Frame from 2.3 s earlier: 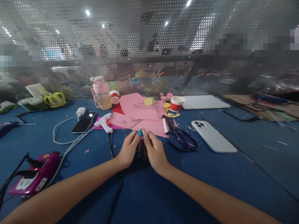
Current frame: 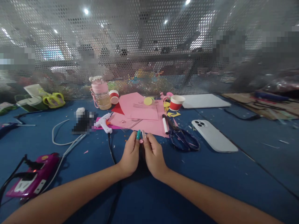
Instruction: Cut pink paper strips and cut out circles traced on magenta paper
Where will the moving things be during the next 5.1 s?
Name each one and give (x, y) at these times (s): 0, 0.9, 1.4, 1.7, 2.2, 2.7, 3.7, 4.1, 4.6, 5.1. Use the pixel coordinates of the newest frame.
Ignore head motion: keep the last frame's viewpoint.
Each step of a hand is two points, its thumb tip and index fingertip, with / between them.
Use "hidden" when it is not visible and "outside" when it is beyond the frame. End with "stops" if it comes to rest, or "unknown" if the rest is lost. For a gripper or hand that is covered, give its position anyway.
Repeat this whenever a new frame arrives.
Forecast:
small rolled pink paper strip: (141, 140) (141, 136) (141, 139) (141, 140) (143, 136) (141, 136) (120, 121) hidden hidden hidden
pink paper sheet with black lines: (144, 111) (144, 111) (144, 111) (144, 111) (144, 111) (144, 111) (144, 111) (144, 111) (144, 111) (133, 112)
left hand: (141, 137)/(142, 142) (138, 133)/(139, 140) (138, 137)/(140, 141) (138, 138)/(142, 142) (141, 134)/(142, 136) (143, 138)/(148, 128) (118, 120)/(123, 119) (116, 121)/(122, 118) (135, 135)/(138, 130) (135, 132)/(136, 127)
right hand: (144, 138)/(143, 146) (143, 133)/(145, 142) (143, 135)/(144, 144) (144, 136)/(144, 146) (147, 134)/(147, 143) (159, 127)/(151, 134) (153, 127)/(146, 135) (147, 128)/(145, 135) (152, 121)/(148, 115) (149, 119)/(148, 117)

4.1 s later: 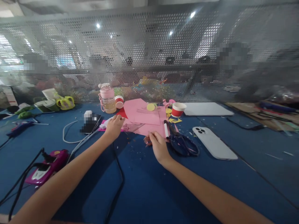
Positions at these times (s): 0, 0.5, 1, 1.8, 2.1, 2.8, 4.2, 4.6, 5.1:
pink paper sheet with black lines: (147, 116) (147, 116) (137, 116) (140, 127) (144, 135) (140, 134) (141, 143) stops
pink paper flamingo figure: (167, 103) (167, 103) (167, 103) (167, 103) (167, 103) (167, 103) (168, 103) (165, 87) (150, 102)
yellow paper circle base: (169, 111) (169, 111) (169, 111) (169, 111) (169, 111) (169, 111) (169, 111) (161, 98) (139, 120)
left hand: (121, 123)/(126, 121) (137, 137)/(141, 133) (137, 135)/(139, 130) (139, 129)/(138, 126) (145, 143)/(143, 128) (138, 132)/(137, 122) (134, 134)/(140, 133) (133, 133)/(139, 130) (144, 133)/(137, 99)
right hand: (149, 131)/(147, 138) (154, 126)/(151, 120) (152, 123)/(150, 122) (152, 133)/(155, 126) (150, 134)/(152, 139) (145, 140)/(150, 142) (161, 99)/(163, 100) (164, 85)/(164, 87) (155, 98)/(156, 96)

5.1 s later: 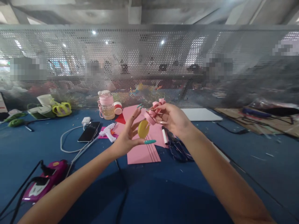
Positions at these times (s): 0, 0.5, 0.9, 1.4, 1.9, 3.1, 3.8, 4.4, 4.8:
pink paper flamingo figure: (154, 112) (157, 108) (156, 108) (153, 109) (146, 116) (151, 110) (136, 105) (143, 109) (143, 108)
yellow paper circle base: (143, 129) (142, 129) (144, 129) (144, 131) (144, 133) (145, 130) (135, 122) (138, 126) (139, 126)
left hand: (150, 142)/(141, 109) (150, 142)/(143, 119) (152, 137)/(146, 116) (154, 137)/(150, 124) (155, 139)/(151, 130) (147, 133)/(140, 125) (137, 125)/(132, 116) (139, 130)/(127, 117) (142, 130)/(136, 121)
right hand: (158, 108)/(159, 106) (156, 105)/(158, 102) (154, 106)/(153, 103) (151, 110)/(151, 106) (145, 116)/(142, 110) (151, 108)/(149, 102) (139, 118)/(138, 114) (136, 120)/(140, 119) (138, 117)/(141, 117)

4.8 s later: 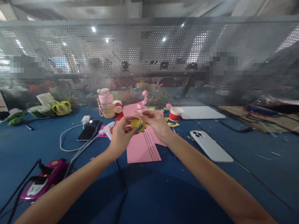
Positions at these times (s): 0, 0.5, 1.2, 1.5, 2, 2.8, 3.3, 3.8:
pink paper flamingo figure: (142, 106) (138, 107) (138, 110) (138, 111) (139, 112) (142, 107) (175, 87) (156, 103)
yellow paper circle base: (138, 124) (140, 128) (142, 130) (142, 131) (143, 131) (141, 129) (147, 143) (139, 141)
left hand: (141, 129)/(135, 120) (146, 135)/(142, 123) (148, 135)/(145, 128) (148, 136)/(145, 129) (149, 136)/(146, 128) (145, 135)/(143, 123) (150, 151)/(150, 137) (141, 149)/(143, 140)
right hand: (137, 116)/(140, 116) (135, 120)/(139, 119) (136, 123)/(135, 121) (137, 125)/(136, 123) (139, 126)/(139, 125) (138, 118)/(140, 122) (166, 94)/(165, 95) (151, 106)/(150, 107)

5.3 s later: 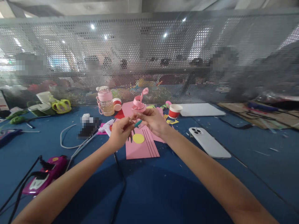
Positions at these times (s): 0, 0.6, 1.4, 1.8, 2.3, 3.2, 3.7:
pink paper flamingo figure: (139, 103) (145, 102) (147, 103) (153, 102) (146, 105) (121, 107) (121, 105)
left hand: (135, 124)/(131, 129) (138, 126)/(135, 122) (143, 133)/(135, 139) (137, 136)/(132, 138) (114, 116)/(119, 101) (125, 120)/(122, 116) (124, 119)/(122, 119)
right hand: (136, 114)/(135, 116) (142, 107)/(142, 111) (144, 104)/(146, 108) (152, 102)/(152, 102) (146, 107)/(145, 108) unknown

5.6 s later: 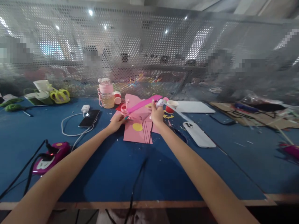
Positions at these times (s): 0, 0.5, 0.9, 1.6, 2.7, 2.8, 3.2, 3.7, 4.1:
pink paper flamingo figure: (124, 108) (119, 101) (118, 103) (133, 114) (135, 116) stops
white hot glue gun: (161, 103) (160, 109) (163, 108) (159, 121) (157, 127) stops
magenta paper piece: (143, 105) (141, 105) (131, 107) stops
left hand: (129, 118)/(127, 118) (128, 110)/(127, 110) (126, 113)/(124, 114) (132, 125)/(131, 127) stops
right hand: (151, 101)/(150, 107) (147, 110)/(154, 115) (152, 109)/(157, 113) (152, 125)/(155, 128) (150, 131)/(154, 133) stops

